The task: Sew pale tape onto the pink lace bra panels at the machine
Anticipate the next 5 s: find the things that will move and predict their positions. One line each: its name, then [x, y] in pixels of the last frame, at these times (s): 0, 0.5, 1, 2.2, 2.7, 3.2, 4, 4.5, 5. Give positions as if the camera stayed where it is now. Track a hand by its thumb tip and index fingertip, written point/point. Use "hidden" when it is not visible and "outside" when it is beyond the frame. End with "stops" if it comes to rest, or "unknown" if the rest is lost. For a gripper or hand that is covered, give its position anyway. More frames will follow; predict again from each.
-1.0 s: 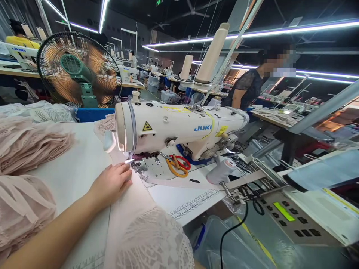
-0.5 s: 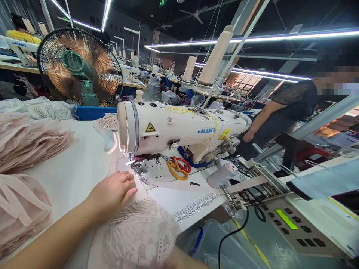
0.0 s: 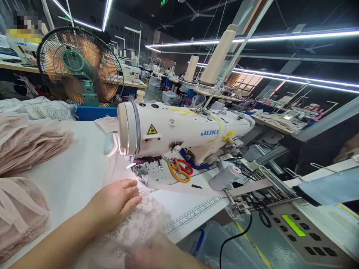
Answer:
pink lace bra panel: [135, 228] [133, 218] [125, 213] [115, 219] [111, 221] [108, 219] [102, 211] [101, 209] [107, 208]
left hand: [137, 196]/[139, 194] [138, 195]/[136, 183] [133, 187]/[131, 176] [137, 215]/[142, 193] [129, 200]/[139, 195] [129, 194]/[137, 193] [122, 177]/[130, 177] [124, 211]/[127, 211] [117, 175]/[119, 179]
right hand: [130, 263]/[120, 261] [123, 237]/[115, 232] [116, 225]/[110, 216] [158, 215]/[148, 212] [152, 214]/[140, 205] [141, 204]/[136, 194] [138, 201]/[134, 188] [142, 213]/[132, 208] [133, 222]/[127, 220]

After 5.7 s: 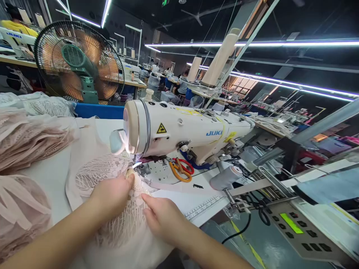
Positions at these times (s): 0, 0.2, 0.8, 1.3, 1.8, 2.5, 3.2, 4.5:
pink lace bra panel: [118, 205] [118, 204] [119, 200] [118, 192] [114, 187] [111, 185] [120, 175] [109, 161]
left hand: [119, 192]/[130, 176] [121, 190]/[130, 173] [122, 176]/[129, 173] [124, 217]/[122, 183] [117, 193]/[115, 165] [117, 169]/[108, 158] [141, 206]/[145, 200] [127, 183]/[134, 180]
right hand: [147, 210]/[140, 199] [147, 204]/[141, 193] [146, 195]/[140, 187] [156, 204]/[148, 200] [153, 198]/[141, 181] [150, 202]/[140, 190] [168, 210]/[159, 209] [152, 202]/[140, 177]

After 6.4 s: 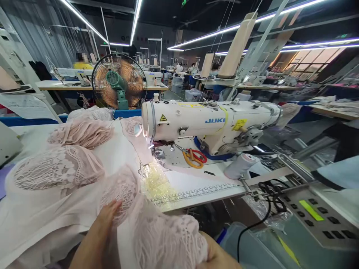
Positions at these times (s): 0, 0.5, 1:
pink lace bra panel: [143, 224] [166, 247] [162, 257]
right hand: outside/[169, 261] outside/[175, 267] [186, 264]/[180, 262]

